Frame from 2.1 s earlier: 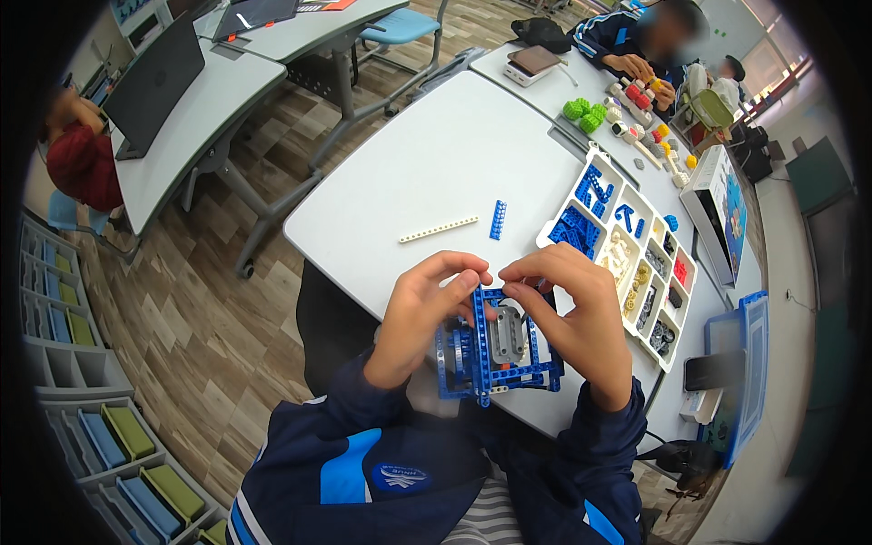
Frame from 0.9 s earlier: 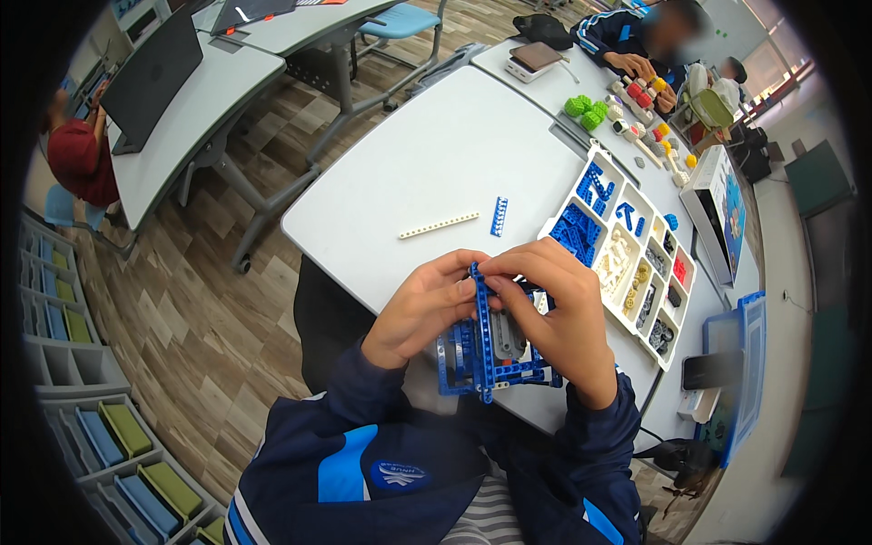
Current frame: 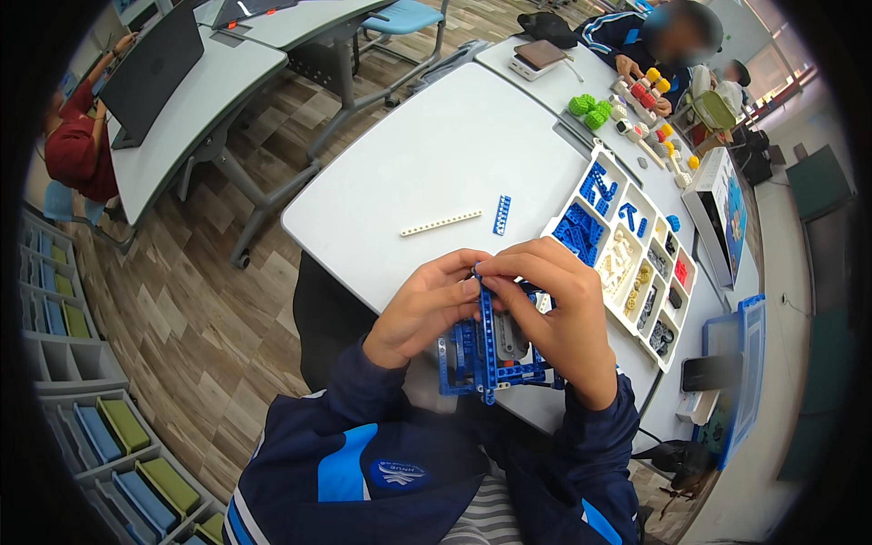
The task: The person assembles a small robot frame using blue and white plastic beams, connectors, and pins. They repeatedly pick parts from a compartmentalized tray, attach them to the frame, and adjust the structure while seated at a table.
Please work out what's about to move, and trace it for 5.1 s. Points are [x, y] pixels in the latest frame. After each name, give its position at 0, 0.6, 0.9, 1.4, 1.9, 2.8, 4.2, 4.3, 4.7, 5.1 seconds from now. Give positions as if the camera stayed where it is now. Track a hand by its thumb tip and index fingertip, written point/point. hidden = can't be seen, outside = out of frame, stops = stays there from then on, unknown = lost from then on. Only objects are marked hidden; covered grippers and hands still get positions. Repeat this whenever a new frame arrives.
tan connector pin: hidden [497, 274] [491, 273] [479, 272] stops
right hand: [499, 281]/[490, 267] [521, 275]/[508, 259] [515, 274]/[503, 258] [521, 287]/[502, 266] [532, 306]/[508, 273] [580, 287]/[571, 266] [554, 274]/[569, 274] [553, 274]/[568, 272] [674, 172]/[678, 169] [646, 272]/[648, 270]

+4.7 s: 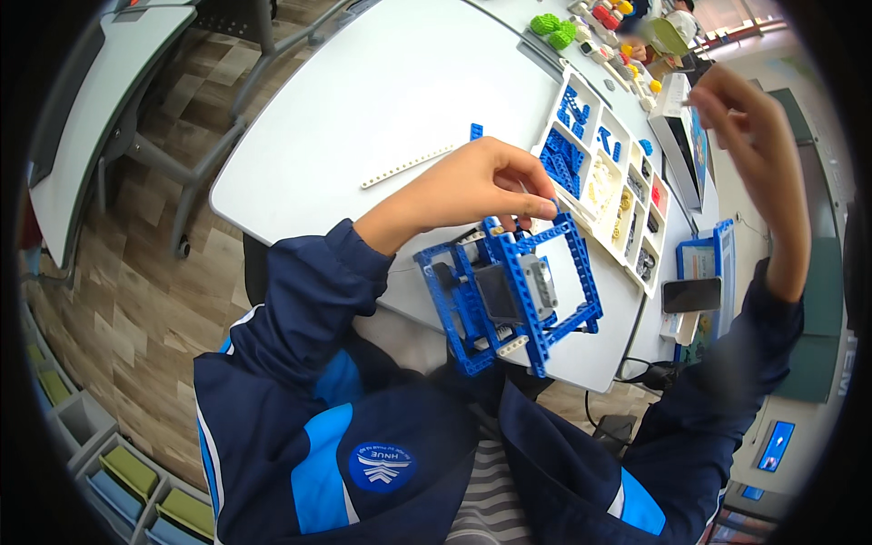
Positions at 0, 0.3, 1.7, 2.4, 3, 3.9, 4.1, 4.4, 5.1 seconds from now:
long white beam: [406, 166] [406, 166] [437, 160] [394, 164] stops
tan connector pin: hidden hidden hidden hidden hidden hidden [635, 197] [579, 196] [555, 204]
left hand: [552, 215]/[550, 209] [538, 185]/[539, 177] [371, 197]/[371, 173] [353, 187]/[352, 173] [374, 195]/[376, 182] [381, 200]/[384, 189] [382, 199]/[384, 190] [384, 201]/[385, 188] [389, 203]/[388, 193]
right hand: [688, 111]/[689, 108] [626, 198]/[628, 196] [646, 183]/[644, 178] [610, 205]/[615, 202] [614, 214]/[617, 205] [626, 221]/[634, 215] [637, 208]/[644, 205] [598, 208]/[594, 193] [576, 214]/[575, 207]

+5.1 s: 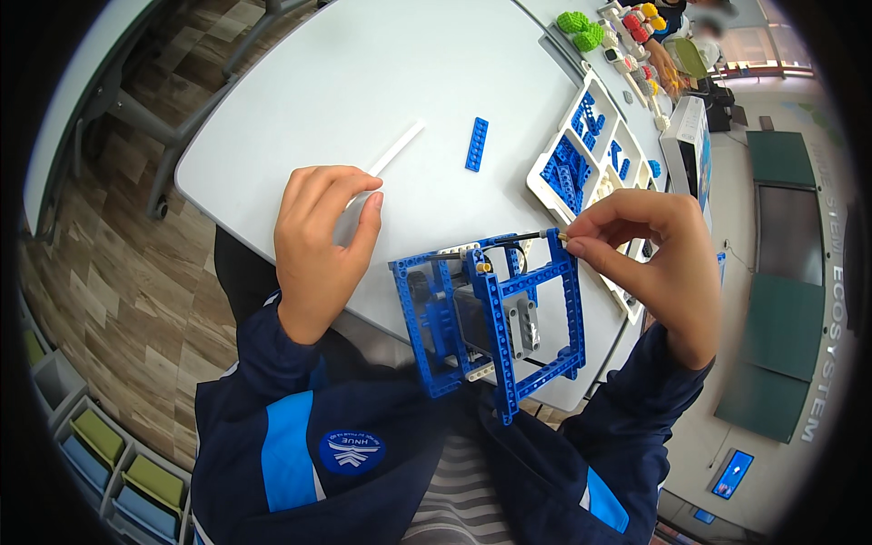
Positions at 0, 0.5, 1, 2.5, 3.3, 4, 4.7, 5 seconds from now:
blue robot frame: [490, 319] [490, 319] [490, 319] [490, 319] [506, 340] stops
long white beam: [386, 158] [386, 161] [393, 174] [511, 255] [501, 264] [522, 279] stops
tan connector pin: [563, 237] [564, 242] [568, 255] stops
left hand: [372, 197]/[372, 186] [371, 198]/[372, 186] [361, 191]/[360, 161] [441, 269]/[455, 251] [446, 253]/[468, 285] [478, 260]/[473, 285] [465, 282]/[477, 288] [472, 281]/[481, 278]
right hand: [581, 244]/[581, 236] [586, 240]/[582, 229] [599, 229]/[587, 226] [575, 237]/[566, 230] [561, 229]/[525, 235] [579, 273]/[592, 253] [571, 271]/[580, 253] [575, 270]/[581, 251]

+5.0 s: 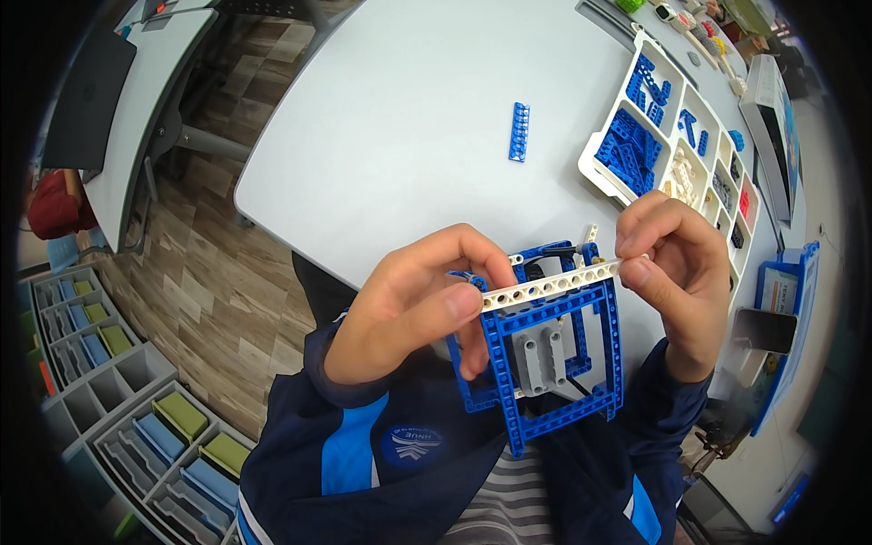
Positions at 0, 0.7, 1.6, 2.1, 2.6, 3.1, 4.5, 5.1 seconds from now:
blue robot frame: [538, 349] [538, 349] [534, 334] [532, 328] [532, 325] [529, 324] [653, 409] [653, 409]
long white beam: [550, 285] [545, 280] [539, 256] [526, 251] [523, 246] [523, 242] [538, 394] [585, 534]
left hand: [472, 291]/[505, 284] [474, 295]/[495, 265] [449, 276]/[482, 251] [414, 282]/[479, 237] [414, 272]/[480, 233] [420, 258]/[475, 227] [365, 368]/[324, 281] [305, 475]/[299, 442]
right hand: [622, 273]/[628, 249] [608, 246]/[567, 240] [619, 236]/[591, 218] [623, 231]/[597, 228] [618, 225]/[596, 227] [616, 222]/[589, 226] [668, 487]/[692, 452] [602, 498]/[646, 468]

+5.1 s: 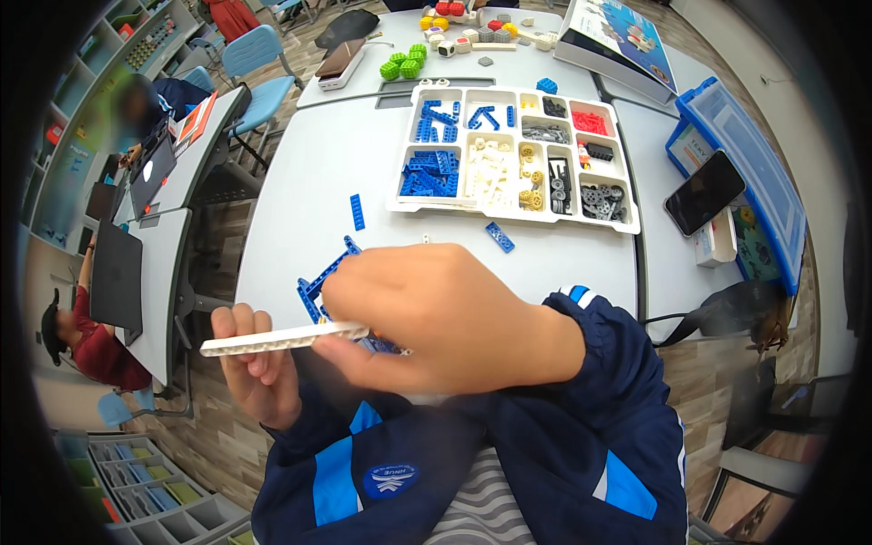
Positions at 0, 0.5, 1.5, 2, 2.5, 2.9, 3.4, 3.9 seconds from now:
long white beam: [283, 338] [260, 368] [237, 256] [282, 227] [289, 279] [326, 246] [691, 12] [800, 85]
tan connector pin: hidden [221, 346] hidden hidden hidden hidden [361, 184] hidden
left hand: [215, 338]/[222, 343] [214, 328]/[232, 340] [279, 260]/[317, 243] [290, 267]/[338, 246] [307, 343]/[323, 313] [327, 269]/[327, 264] [371, 138]/[365, 175] [538, 139]/[519, 158]
right hand: [336, 347]/[348, 315] [311, 397]/[365, 361] [328, 303]/[334, 287] [346, 301]/[379, 285] [346, 343]/[353, 314] [371, 288]/[403, 278] [677, 60]/[673, 109] [802, 117]/[781, 116]

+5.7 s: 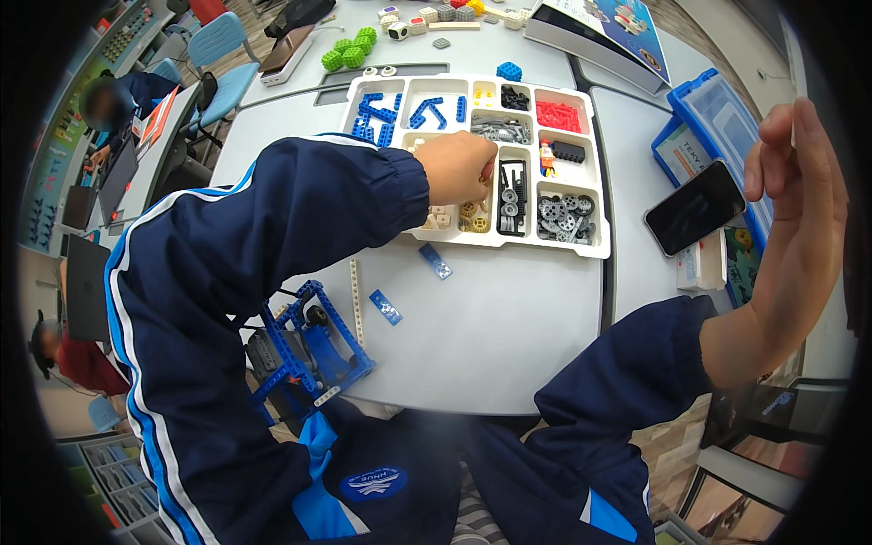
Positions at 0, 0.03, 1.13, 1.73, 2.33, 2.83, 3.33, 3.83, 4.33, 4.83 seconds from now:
long white beam: [796, 75] [796, 75] [809, 88] [798, 67] outside [228, 169] [230, 206] [247, 290] [232, 336] [288, 248]
red connector pin: hidden hidden hidden hidden [473, 117] [185, 231] [257, 278] [237, 284] stops
red connector pin: hidden hidden hidden hidden [464, 146] [257, 258] [242, 276] [257, 282] [237, 323] [253, 348]
left hand: [479, 189]/[478, 175] [478, 188]/[477, 175] [552, 105]/[555, 101] [554, 93]/[559, 93] [446, 124]/[463, 112] [170, 243]/[195, 218] [258, 286]/[257, 274] [248, 349]/[252, 317] [238, 332]/[228, 312] [256, 357]/[250, 341]
right hand: [798, 125]/[761, 136] [797, 124]/[761, 135] [803, 120]/[764, 139] [797, 118]/[755, 125] [507, 99]/[501, 99] [255, 248]/[261, 228] [233, 277]/[240, 255] [260, 282]/[257, 266] [243, 319]/[238, 300] [299, 230]/[307, 218]

